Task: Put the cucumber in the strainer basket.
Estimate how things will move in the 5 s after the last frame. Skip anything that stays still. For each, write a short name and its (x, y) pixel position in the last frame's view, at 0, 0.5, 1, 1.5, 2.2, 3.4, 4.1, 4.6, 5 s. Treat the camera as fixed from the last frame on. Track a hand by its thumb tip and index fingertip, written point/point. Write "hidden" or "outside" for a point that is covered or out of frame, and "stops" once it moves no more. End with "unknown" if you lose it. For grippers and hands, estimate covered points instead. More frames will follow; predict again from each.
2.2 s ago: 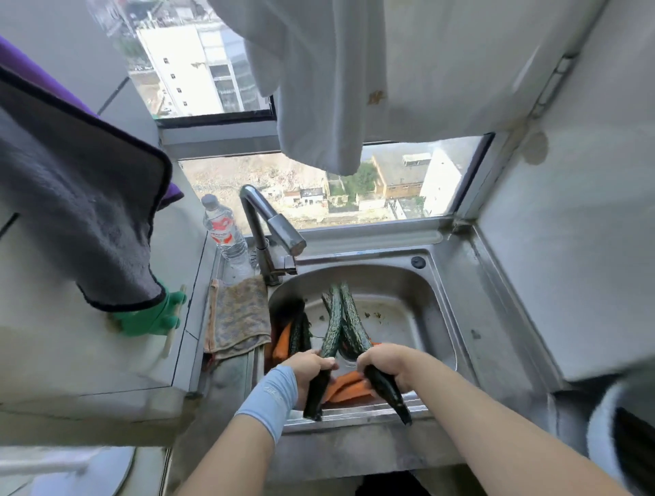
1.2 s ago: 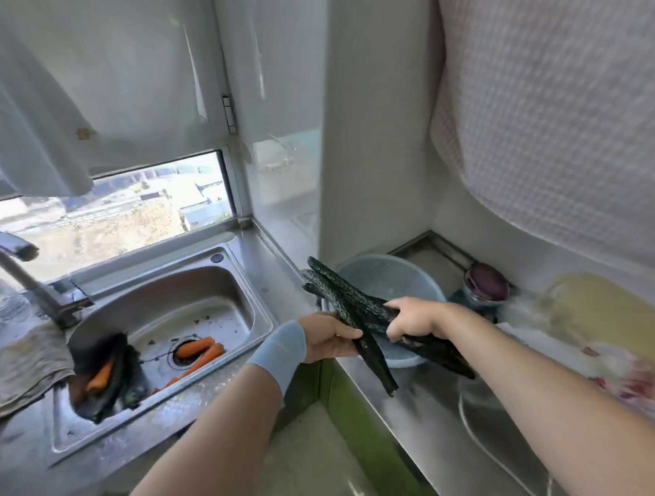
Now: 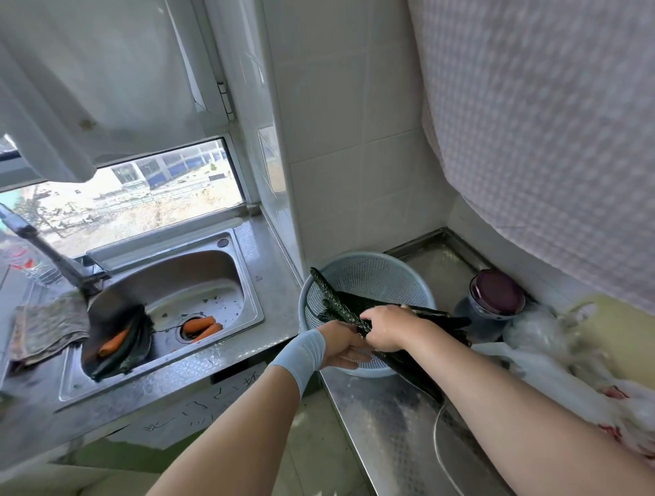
dark green cucumber: (363, 327) (372, 316) (392, 307) (379, 304) hidden hidden hidden hidden hidden
long dark green cucumber: (123, 350) (123, 350) (123, 350) (123, 350) (123, 350) (145, 330) (155, 331) (209, 324) (295, 338)
long dark green cucumber: (141, 346) (141, 346) (141, 346) (141, 346) (141, 346) (160, 330) (135, 308) (193, 303) (307, 304)
left hand: (363, 347)/(365, 334) (348, 324)/(349, 296) (377, 310)/(376, 283) (333, 299)/(339, 290) (106, 333)/(110, 331) (130, 330)/(141, 330) (128, 307)/(142, 308) (187, 305)/(190, 299) (278, 301)/(283, 312)
right hand: (372, 333)/(360, 310) (383, 327)/(376, 317) (411, 310)/(394, 288) (345, 299)/(339, 290) (127, 326)/(120, 330) (115, 314)/(129, 332) (114, 338)/(131, 326) (201, 332)/(209, 309) (315, 309)/(323, 314)

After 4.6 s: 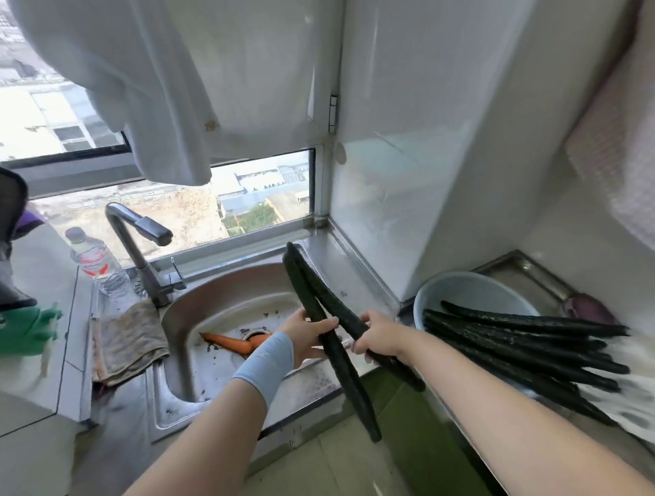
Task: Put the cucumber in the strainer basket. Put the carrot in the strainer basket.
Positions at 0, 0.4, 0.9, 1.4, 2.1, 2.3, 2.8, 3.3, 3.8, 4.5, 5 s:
long dark green cucumber: (330, 343) (432, 359) (507, 362) (498, 335) (507, 341) hidden hidden hidden hidden hidden hidden
long dark green cucumber: (350, 321) (466, 325) (533, 312) (551, 314) stops
bunch of three carrots: (231, 344) (231, 344) (231, 344) (231, 344) (231, 344) (231, 344) (231, 344) (231, 344) (236, 366) (230, 357) (232, 355)
pair of carrots: (275, 358) (275, 358) (275, 358) (275, 358) (275, 358) (275, 358) (275, 358) (275, 358) (272, 366) (273, 343) (269, 343)
left hand: (340, 324)/(330, 316) (436, 322)/(437, 333) (504, 329)/(494, 343) (496, 309)/(493, 326) (489, 319)/(482, 312) (440, 300)/(430, 298) (272, 319)/(273, 321) (259, 350)/(245, 366) (245, 367)/(239, 373) (231, 344)/(225, 353) (233, 344)/(237, 340)
right hand: (359, 353)/(356, 328) (481, 332)/(483, 336) (557, 312)/(542, 309) (506, 340)/(492, 321) (505, 322)/(486, 308) (456, 304)/(436, 297) (300, 310)/(291, 312) (279, 361)/(263, 352) (282, 369)/(262, 355) (276, 353)/(275, 346) (273, 344)/(266, 338)

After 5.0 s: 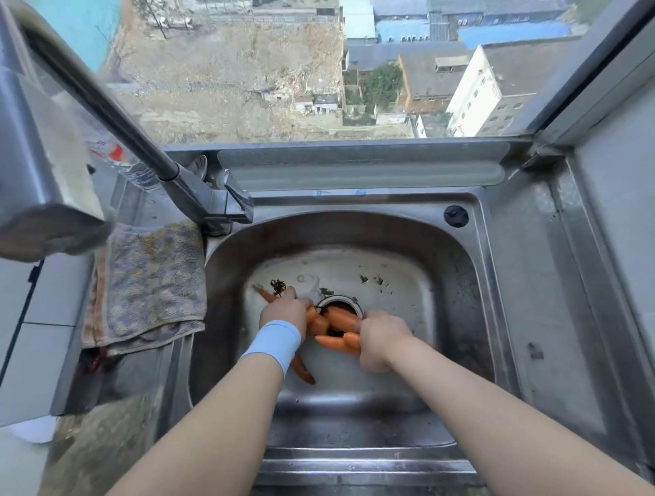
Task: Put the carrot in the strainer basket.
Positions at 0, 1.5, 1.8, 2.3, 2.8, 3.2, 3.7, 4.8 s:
bunch of three carrots: (297, 327) (451, 411) outside outside outside outside outside outside
pair of carrots: (353, 343) outside hidden hidden outside outside stops
left hand: (302, 320)/(309, 308) (495, 423)/(490, 412) outside outside outside outside outside outside
right hand: (359, 352)/(351, 327) outside unknown

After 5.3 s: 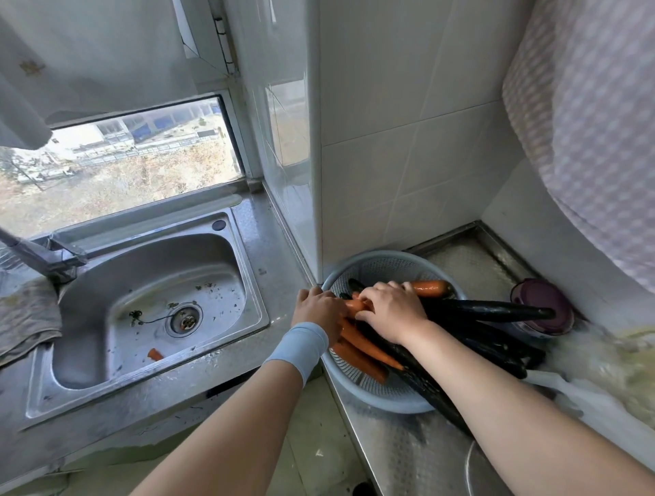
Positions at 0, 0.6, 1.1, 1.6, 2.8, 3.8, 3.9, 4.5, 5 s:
bunch of three carrots: (358, 337) (358, 337) (356, 338) (347, 323) (371, 290) (373, 309) stops
left hand: (339, 315)/(347, 309) (343, 330)/(348, 318) (344, 336)/(354, 319) (330, 307)/(339, 291) (351, 262)/(348, 268) (220, 281)/(224, 282) (174, 285)/(182, 283) (116, 332)/(131, 328) (139, 347)/(148, 349)
right hand: (353, 311)/(359, 294) (354, 298)/(366, 289) (357, 305)/(358, 299) (333, 291)/(329, 300) (385, 263)/(382, 272) (214, 287)/(215, 287) (178, 286)/(182, 288) (166, 302)/(164, 307) (149, 347)/(156, 344)

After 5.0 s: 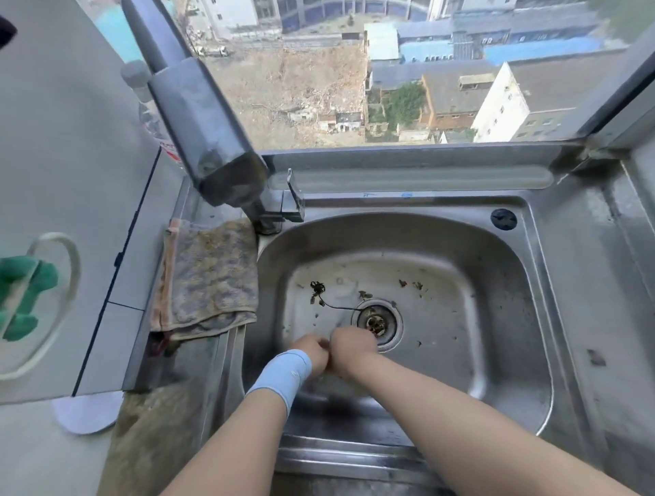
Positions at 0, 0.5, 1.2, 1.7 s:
small carrot piece: (329, 358) (355, 333) outside outside
left hand: (325, 352)/(331, 354) (347, 338)/(349, 333) outside outside
right hand: (334, 353)/(338, 346) (351, 352)/(357, 359) outside outside

